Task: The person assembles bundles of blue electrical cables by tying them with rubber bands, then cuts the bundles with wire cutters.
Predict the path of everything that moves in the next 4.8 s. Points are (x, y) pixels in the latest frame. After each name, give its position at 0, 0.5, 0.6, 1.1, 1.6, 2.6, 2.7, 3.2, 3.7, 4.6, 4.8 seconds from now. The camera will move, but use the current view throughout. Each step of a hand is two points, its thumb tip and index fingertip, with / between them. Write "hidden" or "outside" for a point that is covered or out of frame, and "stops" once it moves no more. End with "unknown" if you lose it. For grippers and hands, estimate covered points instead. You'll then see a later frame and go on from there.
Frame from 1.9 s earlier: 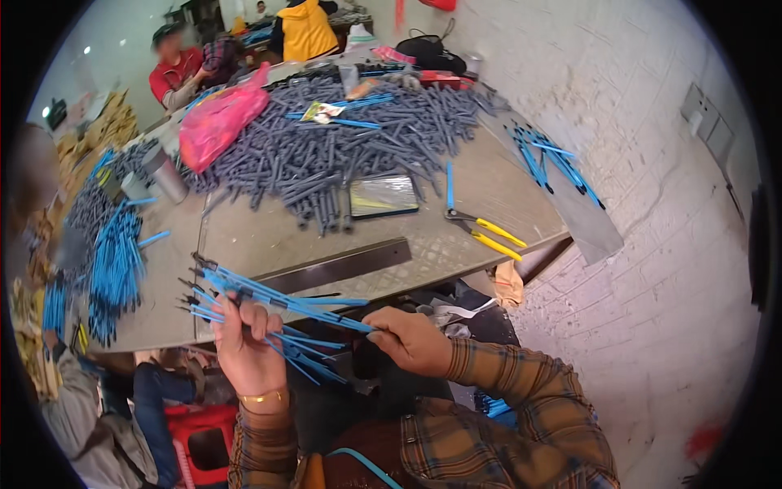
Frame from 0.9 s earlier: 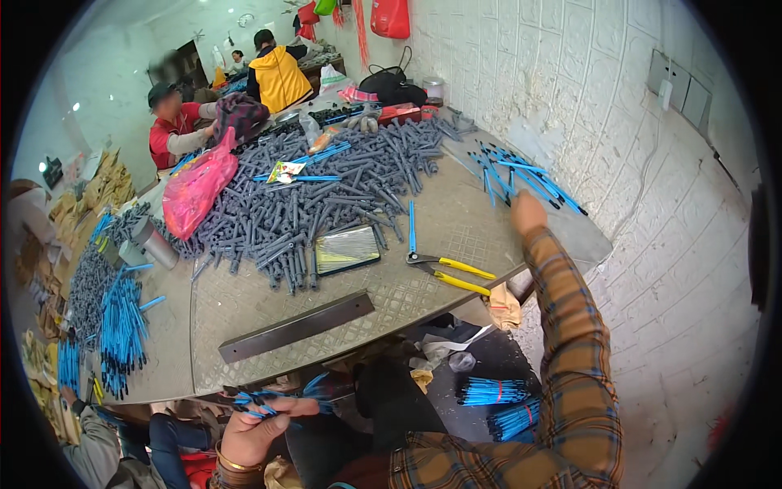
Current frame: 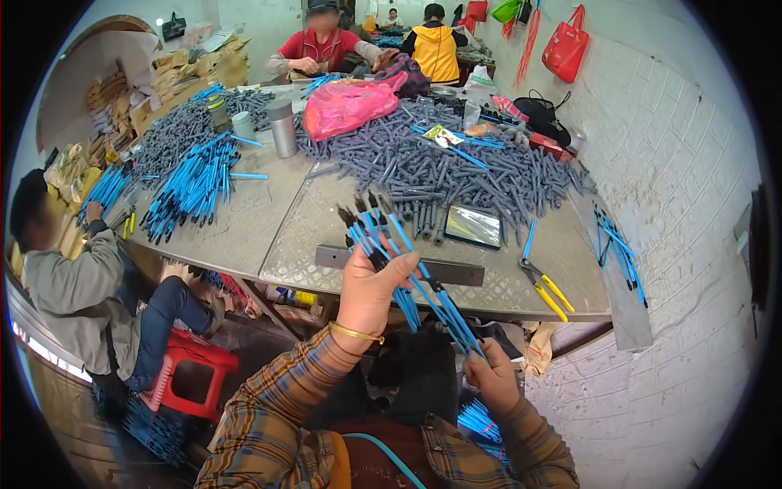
bundle of blue rods with black tips: (385, 263) (400, 286) (410, 293) (432, 302) (395, 299) (411, 266) (415, 276) (420, 289) (405, 299) (328, 295) (331, 290)
few blue rods with black tips: (434, 293) (501, 294) (511, 299) hidden hidden hidden hidden hidden hidden hidden hidden
few blue rods with black tips: hidden hidden hidden (613, 240) (604, 229) (465, 311) (481, 301) hidden hidden hidden hidden
few blue rods with black tips: hidden hidden hidden hidden hidden hidden hidden (621, 254) (604, 238) (381, 288) (376, 294)
left hand: (409, 259)/(400, 250) (337, 254)/(419, 247) (378, 259)/(405, 254) (409, 299)/(416, 277) (394, 313)/(403, 301) (431, 264)/(426, 253) (415, 263)/(410, 246) (397, 268)/(403, 259) (399, 305)/(405, 292) (346, 297)/(340, 278) (344, 293)/(340, 273)
right hand: (472, 354)/(466, 360) (463, 363)/(457, 374) (470, 360)/(457, 364) (577, 258)/(578, 253) (608, 255)/(608, 258) (470, 370)/(474, 350) (458, 371)/(467, 342) (612, 273)/(612, 270) (608, 269)/(609, 270) (417, 356)/(420, 346) (403, 365)/(403, 355)

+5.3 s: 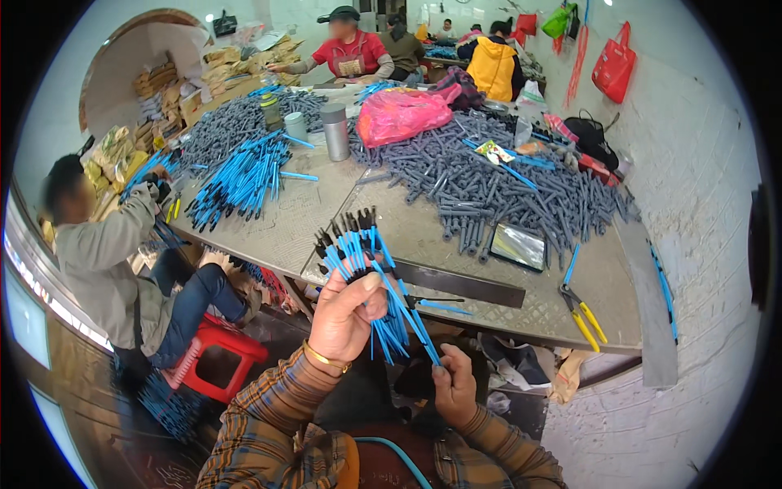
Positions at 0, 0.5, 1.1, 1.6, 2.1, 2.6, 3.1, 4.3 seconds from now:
bundle of blue rods with black tips: (373, 284) (367, 286) (316, 381) (304, 393) (339, 373) (409, 309) (407, 307) (410, 300)
left hand: (373, 282)/(373, 263) (365, 284)/(369, 274) (252, 395)/(277, 411) (312, 375)/(331, 420) (308, 353)/(332, 383) (394, 345)/(411, 323) (411, 331)/(422, 322) (421, 311)/(430, 301)
right hand: (437, 371)/(442, 351) (420, 366)/(422, 348) (391, 408)/(394, 323) (384, 418)/(378, 355) (429, 346)/(377, 316) (482, 285)/(488, 266) (520, 243)/(523, 243) (456, 287)/(449, 274)

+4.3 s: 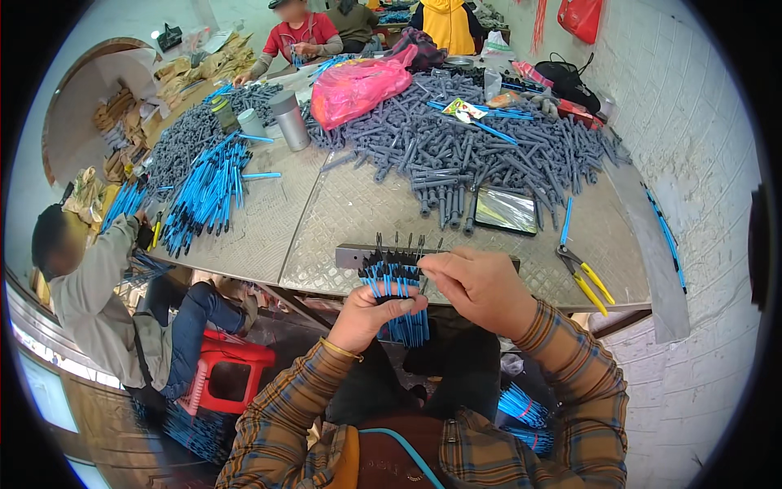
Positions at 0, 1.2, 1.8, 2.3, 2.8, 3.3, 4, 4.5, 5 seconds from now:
bundle of blue rods with black tips: (395, 293) (392, 297) (392, 298) (394, 302) (395, 304) (396, 308) (389, 309) (392, 305) (395, 301)
thin metal wire: (413, 267) (399, 273) (401, 274) (395, 283) (394, 286) (389, 290) (385, 293) (390, 293) (394, 293)
left hand: (408, 304)/(417, 291) (401, 304)/(413, 291) (401, 308)/(414, 293) (406, 312)/(416, 302) (407, 314)/(417, 304) (407, 319)/(419, 307) (409, 323)/(420, 316) (400, 318)/(407, 307) (403, 315)/(414, 305)
right hand: (440, 277)/(430, 264) (428, 291)/(406, 268) (427, 290)/(408, 272) (424, 294)/(402, 277) (417, 297)/(403, 286) (416, 300)/(401, 290) (405, 306)/(402, 298) (379, 302)/(388, 293) (505, 202)/(508, 201)

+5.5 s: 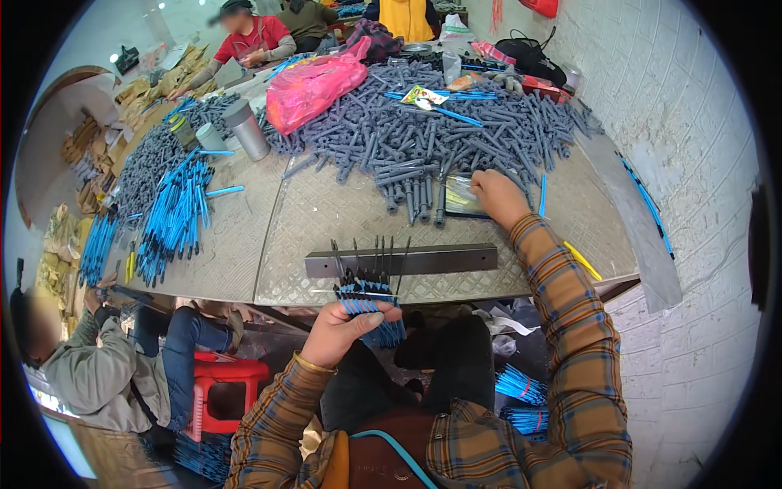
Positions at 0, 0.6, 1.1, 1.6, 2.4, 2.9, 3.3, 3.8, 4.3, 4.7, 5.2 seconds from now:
thin metal wire: (367, 295) (366, 285) (367, 288) (370, 296) (374, 305) (377, 310) (379, 314) (373, 308) (380, 304) (372, 298) (363, 291)
thin metal wire: hidden hidden hidden (394, 278) (383, 285) (378, 293) (376, 295) (371, 289) (369, 284) (368, 287) (365, 272)
left hand: (376, 317)/(389, 308) (379, 314)/(389, 304) (380, 312)/(390, 302) (381, 318)/(391, 307) (384, 324)/(396, 313) stops
right hand: (472, 190)/(477, 187) (481, 181)/(483, 180) (437, 252)/(436, 243) (417, 289)/(405, 276) (402, 291)/(386, 277) (394, 302)/(378, 283) (393, 298)/(377, 277) (399, 302)/(385, 286) (389, 293)/(376, 280) (389, 294)/(378, 283) (390, 279)/(377, 268)

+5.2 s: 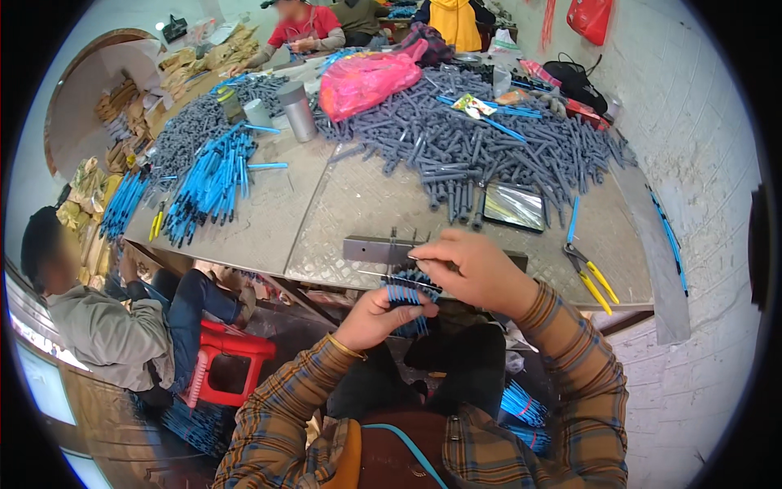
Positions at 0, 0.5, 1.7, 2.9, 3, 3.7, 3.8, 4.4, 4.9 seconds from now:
bundle of blue rods with black tips: (407, 300) (407, 298) (406, 306) (382, 308) (384, 310) (402, 298) stops
thin metal wire: (401, 280) (407, 289) (407, 309) hidden hidden (398, 294) (397, 290) (394, 289) (401, 287)
thin metal wire: (409, 260) (406, 265) (394, 280) hidden hidden (404, 272) (407, 268) (411, 248) (408, 263)
left hand: (420, 315)/(431, 302) (415, 315)/(426, 304) (415, 324)/(427, 317) (398, 322)/(408, 309) (398, 322)/(409, 309) (413, 318)/(425, 311) (413, 317)/(426, 309) (407, 313)/(418, 308) (414, 310)/(426, 303)
right hand: (433, 270)/(422, 258) (425, 273)/(414, 260) (412, 287)/(400, 276) (372, 283)/(385, 281) (372, 285)/(385, 283) (424, 276)/(427, 268) (426, 274)/(428, 267) (509, 206)/(513, 205) (507, 210)/(510, 208)

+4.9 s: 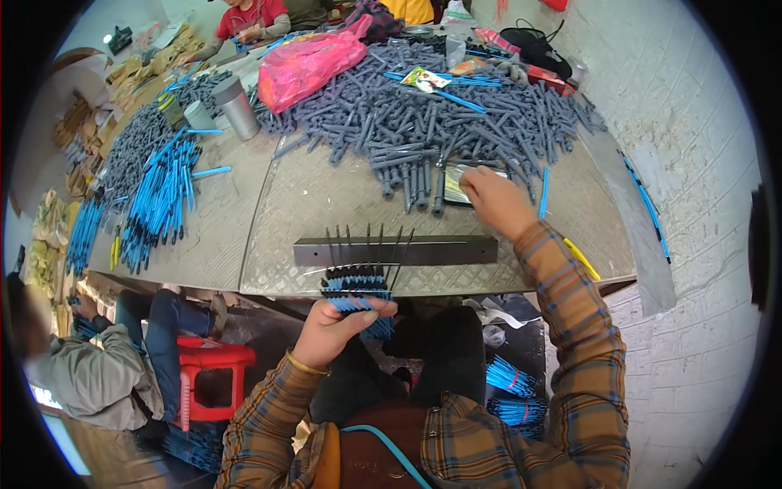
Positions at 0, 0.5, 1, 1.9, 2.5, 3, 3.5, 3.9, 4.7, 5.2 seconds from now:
bundle of blue rods with black tips: (359, 300) (359, 302) (361, 300) (358, 299) (343, 294) (339, 293) (335, 293) (334, 294) (331, 298) (343, 300)
thin metal wire: (356, 291) (355, 295) (359, 293) (359, 296) (344, 296) (339, 297) (335, 297) (332, 297) (328, 298) (329, 303)
thin metal wire: (360, 264) (361, 267) (362, 264) (354, 267) (331, 265) (329, 266) (326, 266) (326, 267) (325, 267) (329, 276)
thin metal wire: (459, 183) (423, 231) (416, 228) (380, 227) (358, 228) (349, 229) (347, 229) (343, 228) (337, 237) hidden
left hand: (373, 315)/(386, 305) (373, 318)/(386, 308) (374, 317)/(387, 305) (372, 317)/(385, 307) (354, 318)/(370, 309) unknown
right hand: (466, 188)/(469, 185) (450, 244)/(438, 233) (442, 241)/(428, 229) (403, 233)/(392, 226) (377, 232)/(367, 225) (366, 233)/(358, 227) (366, 234)/(356, 228) (360, 232)/(350, 226) (337, 232)/(339, 230) (380, 264)/(363, 247)

